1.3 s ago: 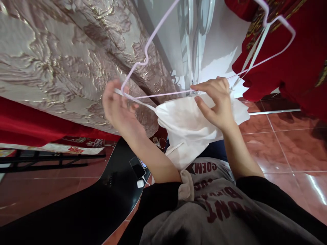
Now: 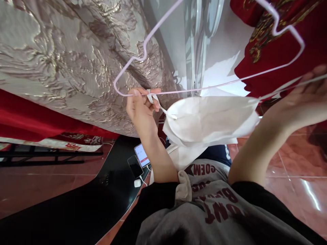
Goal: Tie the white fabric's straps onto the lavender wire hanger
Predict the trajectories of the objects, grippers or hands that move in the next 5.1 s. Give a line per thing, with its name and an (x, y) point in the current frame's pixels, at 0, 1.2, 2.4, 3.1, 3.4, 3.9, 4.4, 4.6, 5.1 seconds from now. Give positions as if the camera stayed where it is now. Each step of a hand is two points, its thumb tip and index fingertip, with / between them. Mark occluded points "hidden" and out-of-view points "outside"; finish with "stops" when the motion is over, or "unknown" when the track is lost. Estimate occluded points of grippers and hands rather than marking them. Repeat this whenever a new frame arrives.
lavender wire hanger: (209, 86) (208, 88) (208, 87) (209, 87) (206, 87) (205, 87) (209, 87) (204, 89) (205, 85)
white fabric garment with straps: (207, 124) (196, 127) (208, 126) (205, 126) (198, 127) (198, 127) (195, 125) (197, 125) (200, 125)
right hand: outside (228, 85)/(219, 86) (286, 64)/(302, 52) (268, 57)/(276, 43) (202, 94)/(195, 89) (206, 93)/(198, 91) (206, 95)/(199, 90) (207, 99)/(199, 90) (244, 68)/(247, 58)

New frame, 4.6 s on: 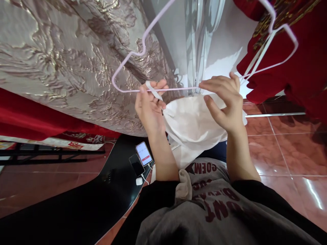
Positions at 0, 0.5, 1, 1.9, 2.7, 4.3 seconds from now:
lavender wire hanger: (204, 87) (206, 83) (210, 84) (212, 83) (213, 84) (216, 82)
white fabric garment with straps: (198, 124) (201, 123) (205, 120) (196, 124) (201, 126) (205, 125)
left hand: (139, 82)/(151, 84) (142, 81)/(153, 91) (144, 78)/(155, 92) (118, 91)/(117, 78) (138, 58)/(141, 70) (137, 81)/(152, 89)
right hand: (208, 97)/(200, 88) (246, 64)/(249, 54) unknown

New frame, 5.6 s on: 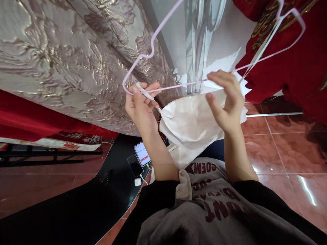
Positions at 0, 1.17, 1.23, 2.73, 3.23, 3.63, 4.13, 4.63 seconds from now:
lavender wire hanger: (211, 79) (214, 79) (214, 79) (206, 83) (211, 84) (217, 86) (215, 84) (211, 81)
white fabric garment with straps: (197, 124) (207, 125) (205, 125) (202, 126) (207, 124) (206, 126) (203, 125) (200, 126)
left hand: (133, 82)/(143, 87) (136, 81)/(148, 84) (137, 80)/(149, 84) (126, 81)/(139, 90) (125, 81)/(141, 90) (129, 82)/(140, 90) (131, 87)/(143, 91) (173, 100)/(181, 96)
right hand: (206, 97)/(206, 78) (288, 65)/(310, 58) (266, 68)/(285, 54) (258, 73)/(253, 53) (270, 49)/(294, 28) unknown

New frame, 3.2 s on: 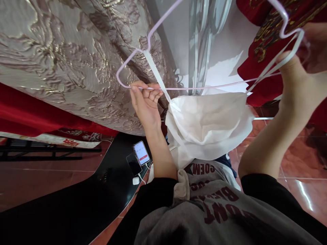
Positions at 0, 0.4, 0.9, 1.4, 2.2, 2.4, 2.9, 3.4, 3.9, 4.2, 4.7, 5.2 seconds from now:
lavender wire hanger: (212, 86) (217, 89) (216, 86) (212, 83) (210, 84) (209, 85) (217, 86) (211, 82) (214, 86) (216, 87) (204, 85) (207, 85)
white fabric garment with straps: (207, 125) (205, 127) (202, 126) (200, 127) (198, 125) (201, 126) (205, 121) (200, 125) (199, 126) (201, 127) (201, 127) (211, 124)
left hand: (127, 80)/(142, 90) (131, 81)/(142, 90) (132, 86)/(144, 90) (174, 100)/(182, 97) (146, 84)/(154, 91) (144, 81)/(152, 91) (146, 81)/(152, 90) (149, 84)/(154, 89) (126, 82)/(131, 70) (141, 50)/(152, 70) (133, 86)/(143, 92) (127, 86)/(141, 91)

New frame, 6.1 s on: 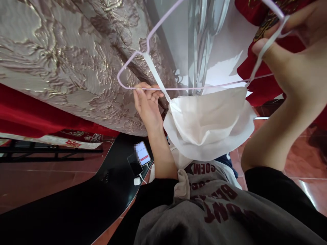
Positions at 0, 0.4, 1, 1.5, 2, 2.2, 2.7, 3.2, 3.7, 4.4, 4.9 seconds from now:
lavender wire hanger: (215, 86) (217, 85) (210, 86) (207, 88) (212, 84) (213, 84) (216, 82) (212, 84) (212, 87) (216, 84) (217, 89)
white fabric garment with straps: (208, 125) (205, 126) (201, 126) (197, 126) (201, 125) (201, 124) (205, 126) (196, 125) (199, 126) (206, 126) (210, 125)
left hand: (133, 82)/(146, 90) (136, 82)/(151, 89) (142, 85)/(165, 84) (137, 84)/(153, 88) (143, 82)/(155, 95) (142, 82)/(154, 95) (144, 82)/(159, 94) (121, 102)/(123, 90) (160, 56)/(161, 67) (133, 85)/(151, 93) (129, 87)/(148, 94)

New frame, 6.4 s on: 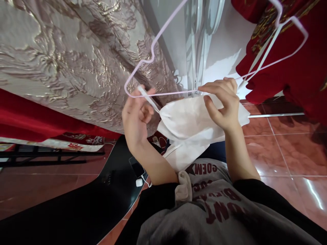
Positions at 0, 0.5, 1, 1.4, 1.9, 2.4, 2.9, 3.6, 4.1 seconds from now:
lavender wire hanger: (211, 88) (205, 85) (213, 83) (205, 81) (210, 84) (217, 84) (218, 81) (217, 81) (221, 82)
white fabric garment with straps: (195, 127) (200, 125) (203, 119) (198, 126) (196, 125) (199, 126) (203, 126) (212, 120) (204, 125)
left hand: (136, 94)/(142, 89) (148, 87)/(157, 96) (150, 87)/(158, 94) (157, 90)/(161, 91) (125, 85)/(129, 74) (141, 68)/(150, 82) (135, 87)/(149, 95) (132, 86)/(148, 95) (137, 84)/(149, 96)
right hand: (206, 99)/(197, 92) (252, 74)/(262, 51) unknown

